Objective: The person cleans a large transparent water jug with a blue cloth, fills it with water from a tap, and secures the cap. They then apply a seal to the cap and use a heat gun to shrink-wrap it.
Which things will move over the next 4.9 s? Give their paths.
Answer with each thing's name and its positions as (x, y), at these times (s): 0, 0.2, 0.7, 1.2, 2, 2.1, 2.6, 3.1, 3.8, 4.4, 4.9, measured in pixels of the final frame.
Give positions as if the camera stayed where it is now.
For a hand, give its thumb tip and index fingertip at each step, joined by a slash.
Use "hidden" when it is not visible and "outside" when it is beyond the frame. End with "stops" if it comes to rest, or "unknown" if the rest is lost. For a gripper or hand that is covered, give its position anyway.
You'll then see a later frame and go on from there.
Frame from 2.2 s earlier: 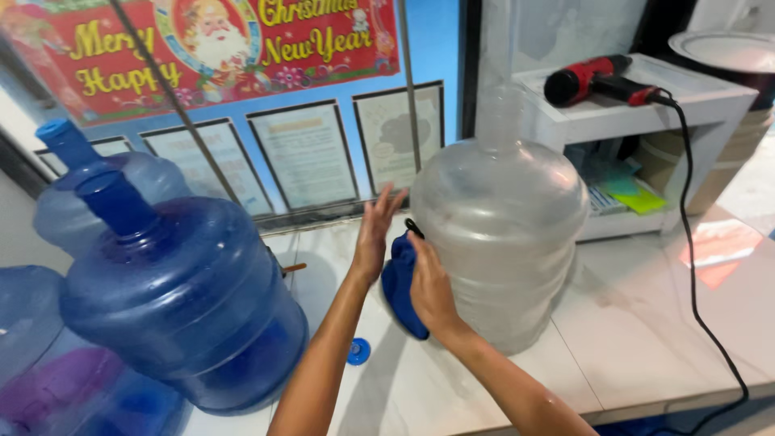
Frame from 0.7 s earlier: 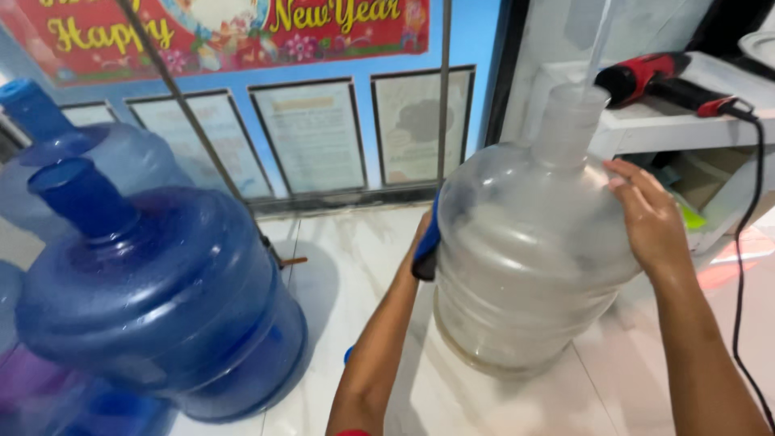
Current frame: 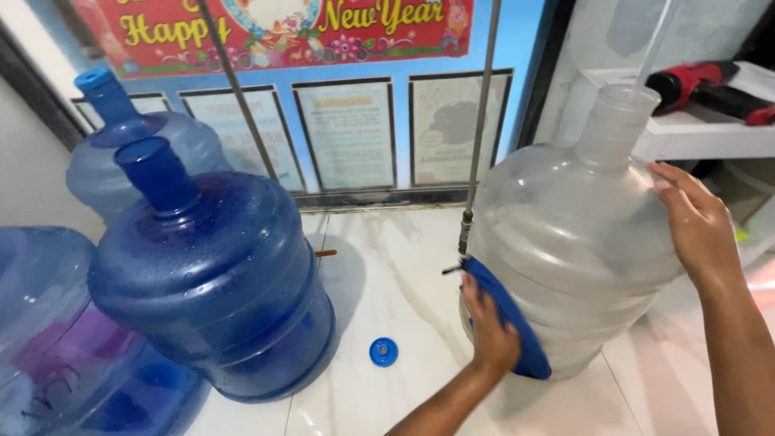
blue and black cloth: (509, 317) (451, 237) (503, 312) (771, 103) (646, 171) (644, 168) (696, 88) (698, 150) (700, 216) (708, 206) (708, 206)
left hand: (530, 317)/(513, 297) (484, 222)/(482, 213) (507, 341)/(495, 331) (550, 277)/(561, 250) (378, 244)/(335, 212) (361, 237)/(325, 209) (360, 236)/(354, 220) (358, 237)/(360, 216) (464, 309)/(445, 285) (515, 326)/(532, 304) (545, 308)/(557, 280)
right hand: (664, 186)/(654, 166) (653, 189)/(644, 168) (620, 171)/(610, 150) (554, 190)/(553, 165) (498, 233)/(503, 205) (497, 237)/(506, 208) (537, 185)/(526, 180) (451, 160)/(443, 165) (571, 272)/(560, 276) (531, 161)/(524, 161) (565, 215)/(567, 192)

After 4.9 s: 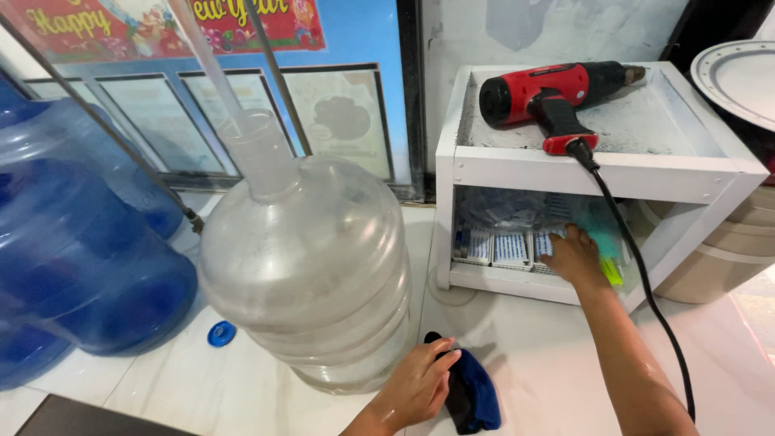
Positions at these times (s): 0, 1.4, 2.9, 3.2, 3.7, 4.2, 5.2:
blue jug cap: (222, 333) (222, 333) (192, 329) (206, 350) (260, 364) (243, 388) (356, 400)
left hand: (445, 375)/(457, 351) (314, 388)/(291, 357) (176, 319)/(193, 318) (203, 335)/(208, 336) (258, 354)/(250, 354) (234, 381)/(231, 382) (358, 385)/(353, 386)
right hand: (540, 257)/(549, 229) (344, 199)/(334, 207) (474, 253)/(466, 256) (542, 262)/(542, 256) (541, 249)/(540, 237) (528, 258)/(539, 226) (556, 252)/(552, 228)

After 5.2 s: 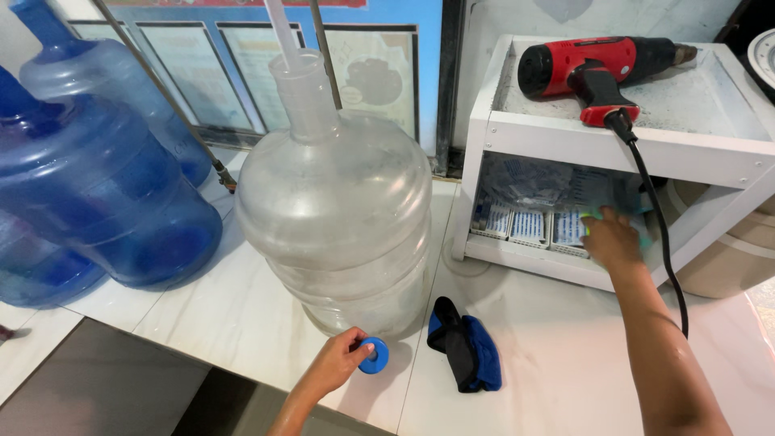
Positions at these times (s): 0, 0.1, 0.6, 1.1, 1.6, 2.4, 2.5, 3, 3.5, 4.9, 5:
blue and black cloth: (465, 346) (465, 346) (465, 346) (465, 346) (465, 346) (465, 346) (465, 346) (464, 341) (418, 288) (365, 189) (332, 170)
blue jug cap: (373, 355) (374, 356) (376, 356) (380, 360) (246, 308) (235, 140) (242, 142) (250, 141) (253, 134) (236, 173) (223, 193)
blue-printed plastic shrink seal: hidden hidden (569, 224) (507, 200) (510, 222) (478, 293) (483, 276) (533, 239) stops
left hand: (372, 346)/(367, 346) (375, 346)/(370, 347) (377, 347)/(373, 347) (379, 351)/(376, 350) (237, 288)/(249, 286) (238, 122)/(228, 115) (252, 126)/(235, 118) (266, 125)/(247, 118) (267, 121)/(247, 113) (214, 150)/(237, 144) (200, 174)/(229, 165)
right hand: (580, 238)/(578, 213) (580, 236)/(577, 214) (560, 228)/(563, 226) (499, 228)/(496, 213) (453, 226)/(444, 222) (487, 304)/(490, 293) (500, 289)/(501, 277) (469, 352)/(462, 316) (406, 283)/(436, 260) (351, 183)/(362, 156) (307, 176)/(316, 146)

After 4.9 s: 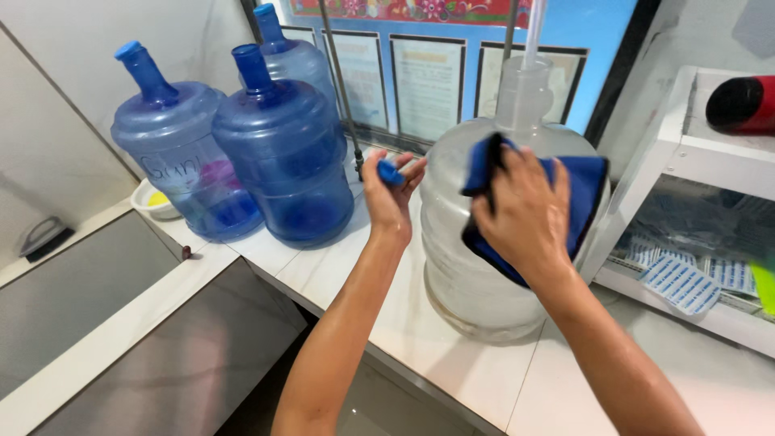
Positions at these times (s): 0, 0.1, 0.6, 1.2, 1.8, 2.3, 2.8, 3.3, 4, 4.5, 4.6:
blue and black cloth: (539, 206) (502, 184) (436, 236) (513, 345) hidden hidden (546, 324) (564, 351) (512, 192) (475, 295) (477, 317)
blue jug cap: (390, 173) (377, 187) (348, 212) (402, 154) (404, 134) (398, 134) (432, 126) (476, 126) (397, 227) (378, 239) (384, 232)
left hand: (371, 151)/(385, 149) (356, 169)/(374, 165) (325, 197)/(344, 184) (382, 133)/(395, 133) (395, 107)/(395, 115) (403, 109)/(395, 120) (438, 103)/(430, 113) (465, 105)/(474, 107) (376, 212)/(395, 209) (358, 224)/(375, 221) (366, 218)/(383, 215)
right hand: (483, 199)/(498, 176) (443, 186)/(456, 161) (417, 253)/(413, 234) (485, 353)/(484, 333) (515, 200)/(503, 198) (498, 214)/(485, 215) (536, 242)/(523, 240) (584, 331)/(595, 322) (476, 185)/(489, 167) (458, 306)/(456, 292) (464, 336)/(458, 320)

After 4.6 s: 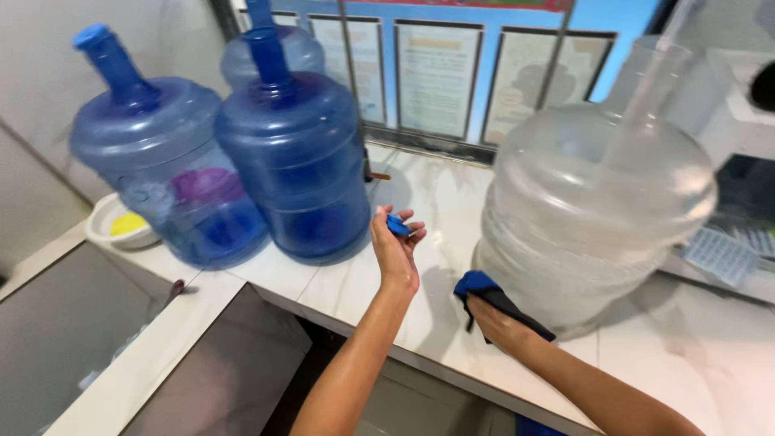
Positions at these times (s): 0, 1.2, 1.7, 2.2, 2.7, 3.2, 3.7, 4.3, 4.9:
blue and black cloth: (494, 300) (744, 367) outside outside (714, 396) (508, 360) (421, 270) (448, 304) (448, 304)
blue jug cap: (396, 225) hidden hidden hidden (451, 91) (494, 91) (525, 94) (489, 102) (474, 109)
right hand: (475, 321)/(467, 306) (680, 378)/(690, 362) outside outside (628, 393)/(637, 369) (436, 377)/(438, 347) (388, 293)/(394, 289) (618, 213)/(599, 206) (582, 204)/(563, 195)

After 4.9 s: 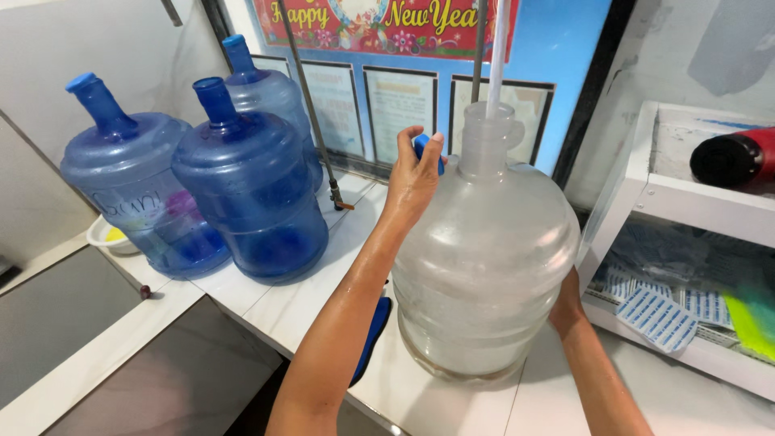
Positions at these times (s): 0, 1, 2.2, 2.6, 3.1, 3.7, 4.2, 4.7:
blue jug cap: (429, 153) (405, 161) (397, 165) stops
left hand: (438, 135)/(423, 131) (412, 140)/(399, 137) (402, 144)/(394, 142) (403, 144)/(395, 142) (402, 145)/(394, 143) stops

